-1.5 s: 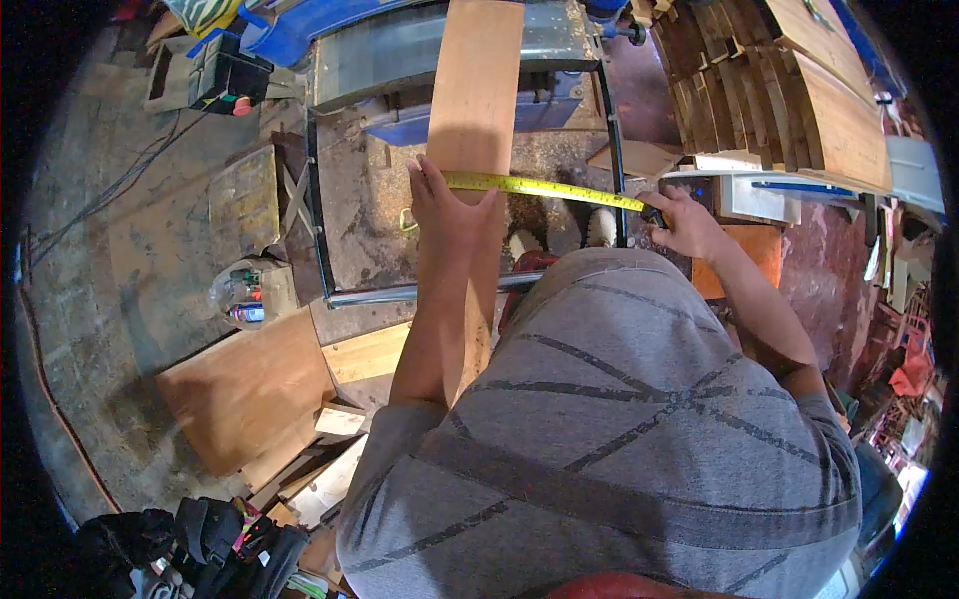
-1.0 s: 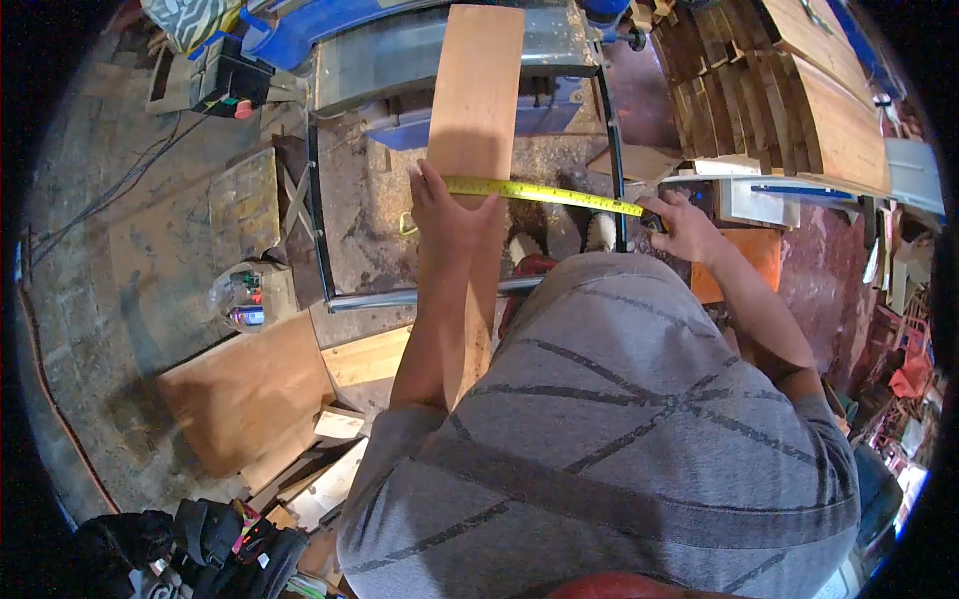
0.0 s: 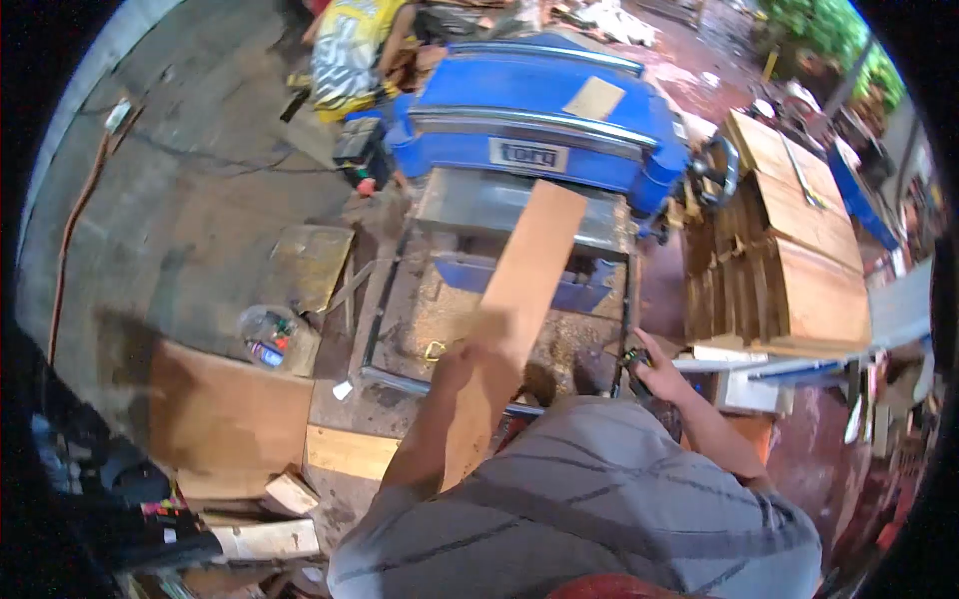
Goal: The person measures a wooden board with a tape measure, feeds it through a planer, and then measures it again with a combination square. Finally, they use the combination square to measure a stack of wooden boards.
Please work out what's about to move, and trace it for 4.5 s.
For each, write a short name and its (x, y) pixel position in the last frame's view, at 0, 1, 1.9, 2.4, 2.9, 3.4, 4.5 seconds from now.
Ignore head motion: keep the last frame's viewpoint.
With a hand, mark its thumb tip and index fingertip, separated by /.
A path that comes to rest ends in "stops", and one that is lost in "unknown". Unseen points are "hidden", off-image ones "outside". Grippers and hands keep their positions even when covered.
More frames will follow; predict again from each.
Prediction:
long wooden board: (506, 322) (490, 327) (505, 322) (503, 341) (505, 323) (491, 302) (462, 294)
yellow and black tape measure: (637, 359) (852, 306) (910, 249) (870, 259) (825, 269) (825, 280) (825, 280)
left hand: (479, 350)/(472, 342) (489, 383)/(463, 365) (534, 411)/(478, 392) (554, 410)/(488, 392) (439, 403)/(418, 406) (440, 375)/(436, 378) (400, 385)/(398, 387)
right hand: (637, 369)/(639, 332) (831, 303)/(849, 280) (898, 243)/(910, 228) (901, 208)/(900, 189) (814, 270)/(829, 244) (907, 147)/(907, 145) (862, 128)/(871, 120)

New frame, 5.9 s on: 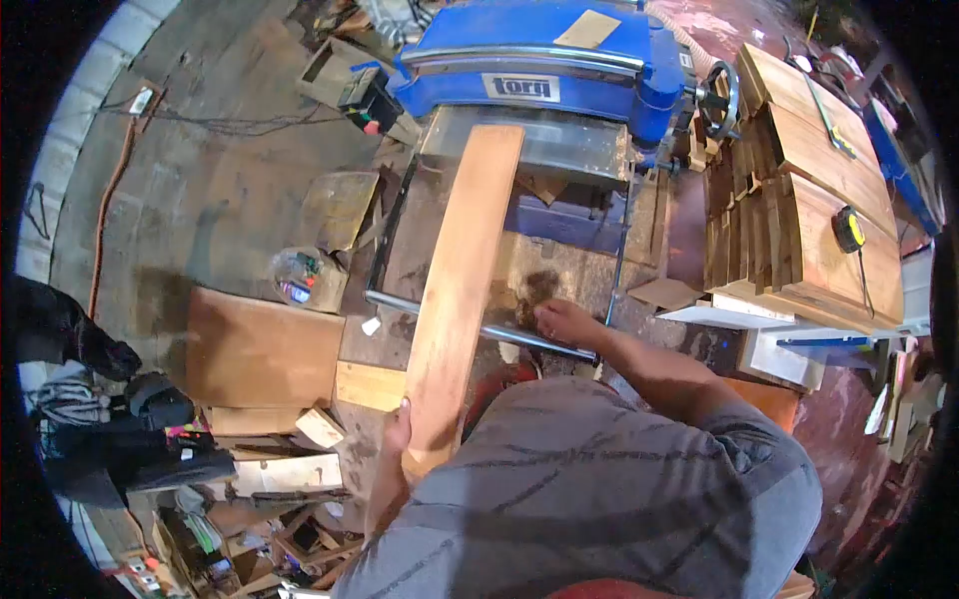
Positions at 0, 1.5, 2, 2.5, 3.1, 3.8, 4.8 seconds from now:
long wooden board: (460, 277) (439, 250) (457, 222) (457, 222) (457, 222) (440, 232) (453, 206)
left hand: (405, 399)/(408, 412) (356, 343)/(355, 355) (365, 287)/(361, 293) (378, 131)/(368, 129) (377, 131)/(371, 131) (425, 258)/(408, 239) (377, 111)/(375, 110)
right hand: (536, 313)/(539, 321) (422, 258)/(419, 265) (476, 260)/(484, 267) (580, 286)/(589, 275) (582, 285)/(591, 285) stops

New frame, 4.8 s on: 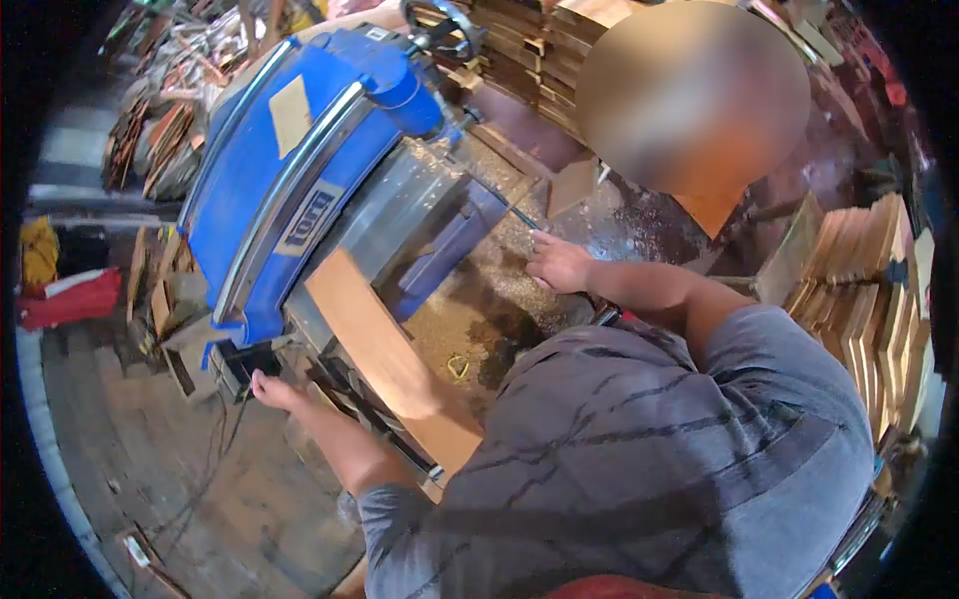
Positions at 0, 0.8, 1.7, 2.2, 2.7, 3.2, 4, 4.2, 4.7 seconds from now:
long wooden board: (393, 364) (413, 390) (441, 372) (417, 365) (414, 372) (397, 360) (380, 339) (377, 329) (375, 343)
left hand: (256, 371)/(254, 371) (459, 482)/(467, 485) (502, 447)/(511, 452) (512, 457)/(528, 459) (499, 439)/(475, 449) (496, 395)/(456, 397) (471, 366)/(430, 368) (469, 365)/(426, 367) (446, 338)/(403, 339)
right hand: (538, 278)/(542, 274) (537, 282)/(540, 276) (479, 381)/(473, 384) (445, 345)/(444, 350) (425, 321)/(431, 333) (531, 286)/(534, 273) (527, 275)/(529, 268) stops

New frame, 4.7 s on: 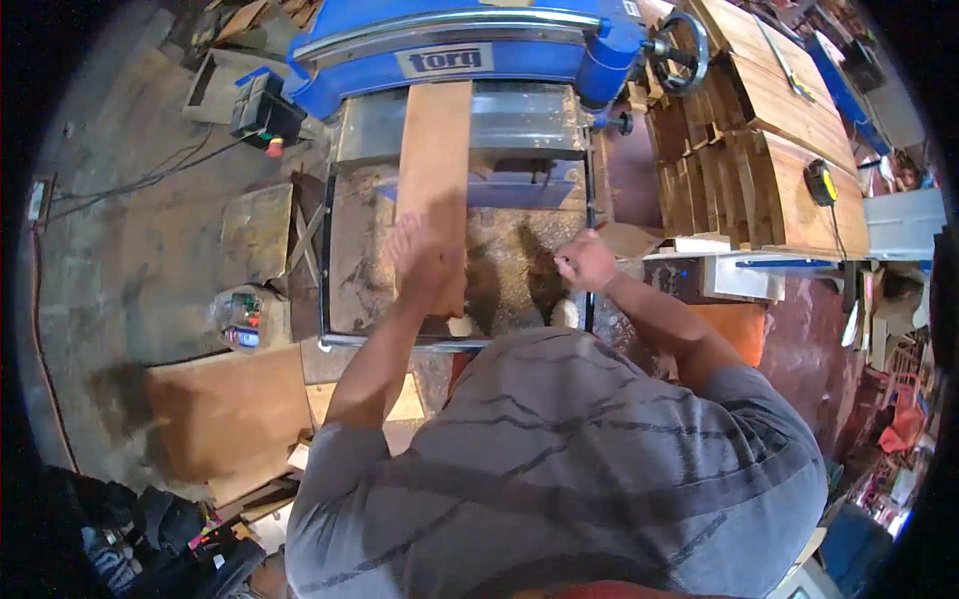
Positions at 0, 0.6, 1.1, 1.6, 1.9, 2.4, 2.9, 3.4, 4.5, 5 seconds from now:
long wooden board: (433, 187) (426, 201) (465, 165) stops
left hand: (454, 244)/(423, 212) (479, 248)/(457, 214) (438, 328)/(429, 311) (440, 320)/(430, 326) (440, 322)/(430, 327) (436, 319)/(429, 322) (436, 319)/(428, 324) (437, 318)/(430, 320) (417, 319)/(405, 290) (424, 319)/(421, 304)

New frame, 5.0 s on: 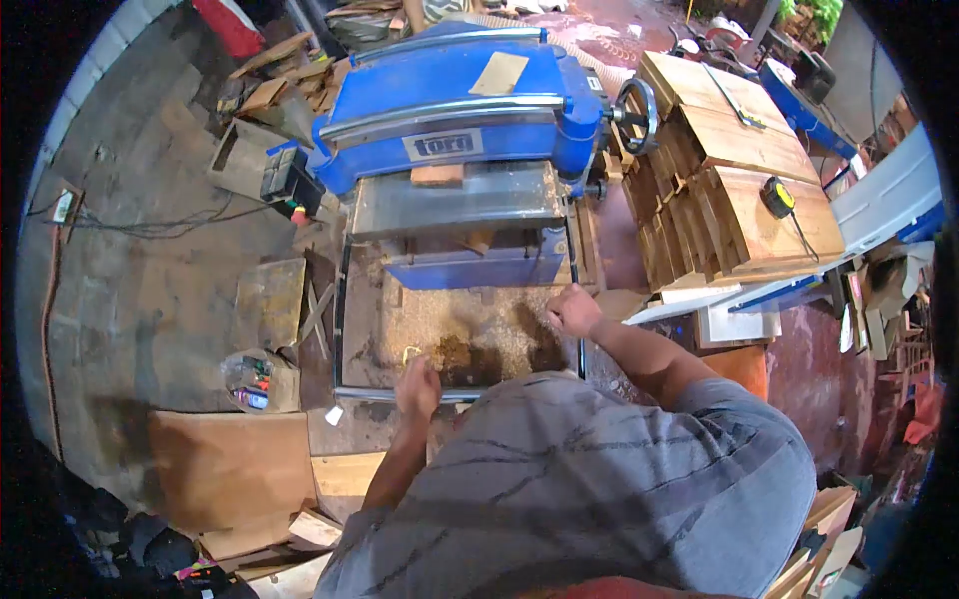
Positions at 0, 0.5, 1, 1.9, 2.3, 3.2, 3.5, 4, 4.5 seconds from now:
left hand: (430, 371)/(427, 357) (431, 369)/(430, 363) (450, 377)/(448, 376) (480, 364)/(472, 373) stops
right hand: (551, 313)/(560, 312) (550, 317)/(555, 313) (651, 191)/(651, 187) (625, 156)/(628, 151) (627, 152)/(629, 148) (629, 156)/(629, 148) (624, 155)/(626, 150) (633, 158)/(630, 154) (643, 87)/(641, 87)

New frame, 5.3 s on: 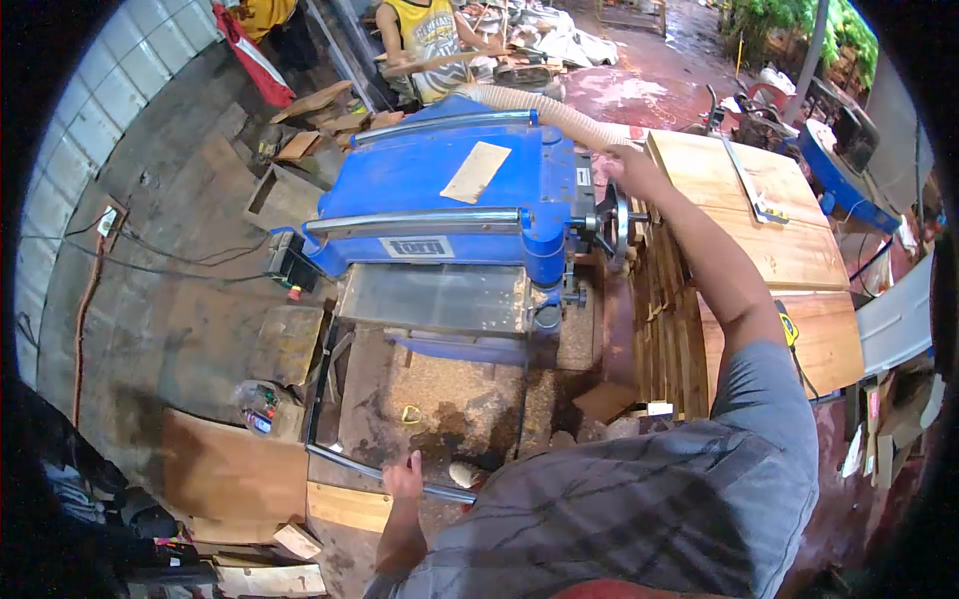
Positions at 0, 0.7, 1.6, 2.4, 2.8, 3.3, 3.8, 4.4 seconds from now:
long wooden board: (435, 63) (433, 154) (366, 418) (344, 467) (363, 452) (359, 460) (350, 459) (355, 451)
left hand: (417, 454)/(410, 461) (394, 189)/(369, 177) (371, 533)/(369, 540) (369, 527)/(368, 534) (376, 507)/(375, 512) (367, 559)/(353, 554) (392, 570)/(377, 552) (370, 533)/(366, 537)
right hand: (607, 168)/(609, 151) (561, 401)/(539, 362) (398, 431)/(400, 423) (413, 435)/(409, 434) (425, 425)/(423, 425) (398, 437)/(397, 436) (391, 441)/(391, 444) (411, 414)/(409, 415)

